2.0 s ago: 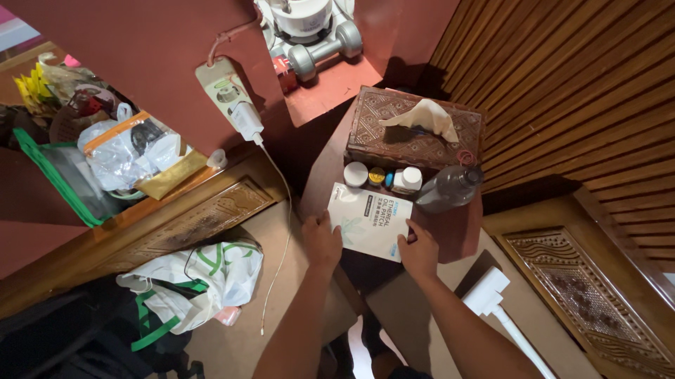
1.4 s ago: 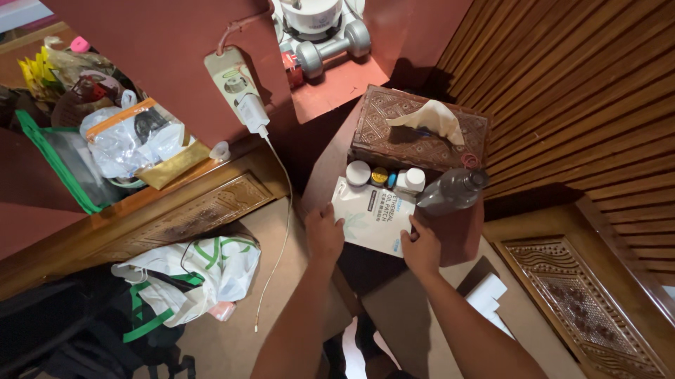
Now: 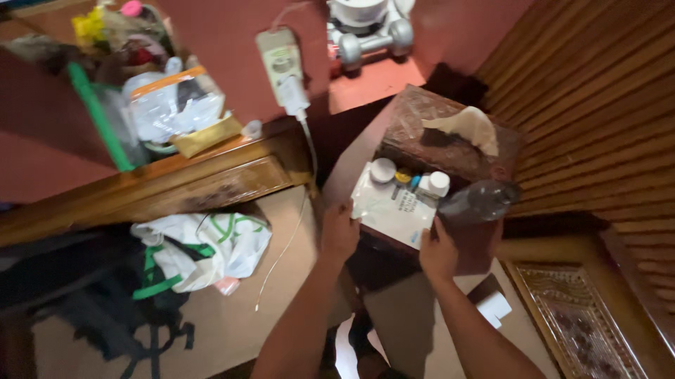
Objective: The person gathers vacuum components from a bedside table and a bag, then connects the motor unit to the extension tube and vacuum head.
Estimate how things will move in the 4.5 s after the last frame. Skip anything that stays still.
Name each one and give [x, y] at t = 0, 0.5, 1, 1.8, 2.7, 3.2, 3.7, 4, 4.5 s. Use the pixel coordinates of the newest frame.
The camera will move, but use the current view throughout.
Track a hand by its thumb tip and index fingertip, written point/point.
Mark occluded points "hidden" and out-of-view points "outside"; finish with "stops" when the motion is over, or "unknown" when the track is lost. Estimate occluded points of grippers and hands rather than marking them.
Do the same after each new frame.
white printed patch packet: [393, 208] [369, 208] stops
small clear plastic cup: [252, 131] [252, 131] [247, 123] [285, 219] [373, 177] [373, 173] [359, 166] stops
left hand: [358, 220]/[350, 201] [275, 265]/[271, 255] [187, 265]/[185, 252] [262, 238]/[255, 214] [368, 178]/[366, 159] [368, 175]/[364, 155] [332, 203]/[324, 187] [256, 245]/[255, 233] [152, 311]/[150, 308]
right hand: [423, 230]/[432, 215] [324, 252]/[325, 245] [217, 142]/[225, 129] [263, 224]/[272, 209] [371, 199]/[388, 176] [371, 194]/[387, 171] [350, 213]/[358, 198] [272, 249]/[270, 239] [183, 308]/[183, 300]

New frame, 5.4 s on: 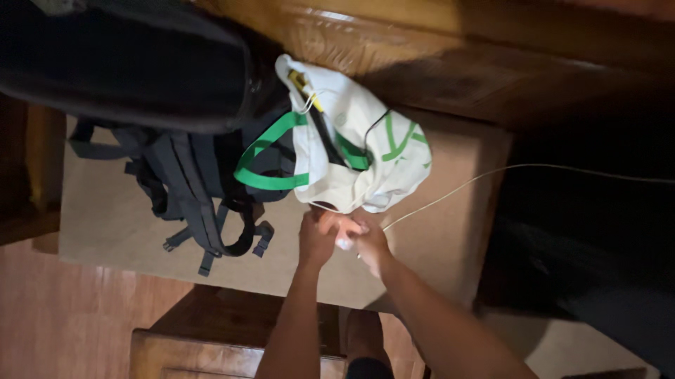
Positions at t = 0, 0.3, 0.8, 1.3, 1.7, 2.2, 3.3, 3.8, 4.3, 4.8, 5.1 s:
small pink-orange plastic case: [343, 227] [393, 273] [610, 281] outside outside outside outside stops
white charging cable: [512, 166] [512, 166] [512, 166] [512, 166] [512, 166] [512, 166] [512, 166] [618, 118] [636, 188] outside outside
left hand: [334, 225]/[327, 215] [396, 285]/[392, 266] outside outside outside outside outside outside outside outside outside
right hand: [350, 233]/[353, 222] [413, 285]/[411, 266] outside outside outside outside outside outside [630, 241]/[613, 229] outside outside

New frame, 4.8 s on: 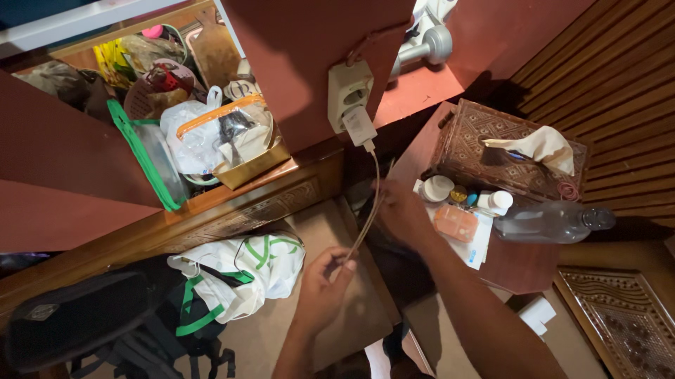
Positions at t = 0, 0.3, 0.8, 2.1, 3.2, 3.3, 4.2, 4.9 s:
white charging cable: [370, 221] [379, 216] [386, 173] [396, 187] stops
white tote bag with green handles: [238, 274] [238, 274] [238, 274] [225, 286] [176, 284] [182, 283] [214, 273] [199, 271]
left hand: [354, 264]/[357, 256] [361, 239]/[363, 230] [398, 194]/[392, 179] [214, 316]/[204, 311] [152, 301]/[149, 302] [159, 297]/[166, 303] [144, 321]/[154, 327] [157, 312]/[168, 314]
right hand: [381, 200]/[377, 182] [395, 176]/[396, 151] [389, 197]/[393, 175] [270, 294]/[269, 282] [204, 269]/[197, 270] [193, 297]/[187, 299] [256, 267]/[268, 264] [246, 243]/[241, 227]

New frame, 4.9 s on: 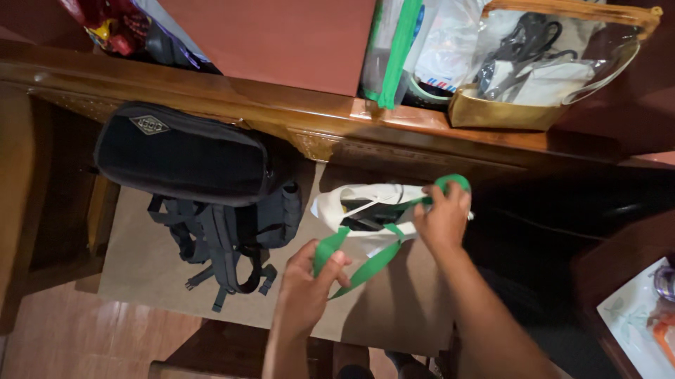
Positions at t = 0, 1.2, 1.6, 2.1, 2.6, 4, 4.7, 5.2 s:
white tote bag with green handles: [374, 216] [367, 220] [366, 219] [367, 219] [372, 222] [398, 249] [446, 273] outside
left hand: [341, 254]/[344, 259] [360, 250]/[361, 238] [364, 216]/[352, 221] [354, 217]/[351, 210] [333, 206]/[331, 196] [394, 243]/[388, 225] [499, 357]/[501, 307] outside
right hand: [416, 205]/[426, 187] [431, 191]/[440, 180] [437, 190]/[444, 196] [428, 213]/[433, 217] [437, 211]/[437, 213] [452, 268]/[465, 271] [451, 344]/[454, 313] [470, 378]/[469, 356]

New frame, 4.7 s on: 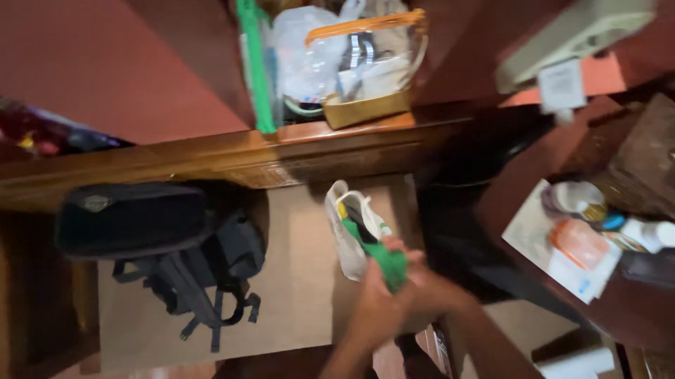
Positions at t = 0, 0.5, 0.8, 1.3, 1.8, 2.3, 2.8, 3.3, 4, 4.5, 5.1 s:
white tote bag with green handles: [359, 234] [438, 316] [502, 354] outside outside outside outside [669, 262] [660, 251] outside outside
left hand: [413, 282]/[399, 241] [486, 339]/[481, 313] outside outside outside outside outside outside outside outside outside
right hand: [391, 296]/[385, 268] [457, 338]/[448, 316] outside/[505, 369] outside outside outside [659, 302]/[662, 295] [671, 311]/[646, 290] [652, 298]/[637, 284] [636, 369]/[608, 350] outside

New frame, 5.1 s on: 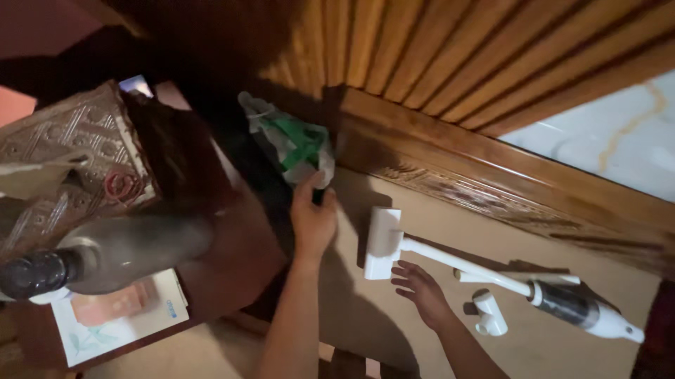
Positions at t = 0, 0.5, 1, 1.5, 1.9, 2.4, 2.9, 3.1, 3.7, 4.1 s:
white tote bag with green handles: [292, 142] [343, 174] stops
white stick vacuum cleaner: [517, 286] [517, 286] [487, 258] [496, 256] [506, 244] [507, 245] [497, 244] [501, 244] [503, 248] [493, 250]
white crevice nozzle tube: [519, 278] [519, 278] [519, 278] [531, 253] [495, 257] [483, 263] stops
left hand: [329, 191]/[322, 172] [432, 298]/[432, 281] [484, 298]/[473, 281] [488, 274]/[483, 256] [450, 252]/[451, 233] [407, 237]/[375, 214] [396, 240]/[366, 216] [387, 243]/[355, 219] [399, 245]/[369, 219] [410, 254]/[370, 227]
right hand: [409, 271]/[399, 264] [510, 299]/[502, 291] [570, 299]/[581, 270] [604, 299]/[604, 259] [618, 286]/[616, 246] [618, 285]/[611, 243] [604, 277]/[604, 236] [606, 270]/[605, 233] [568, 268]/[569, 237] [496, 255]/[490, 235]

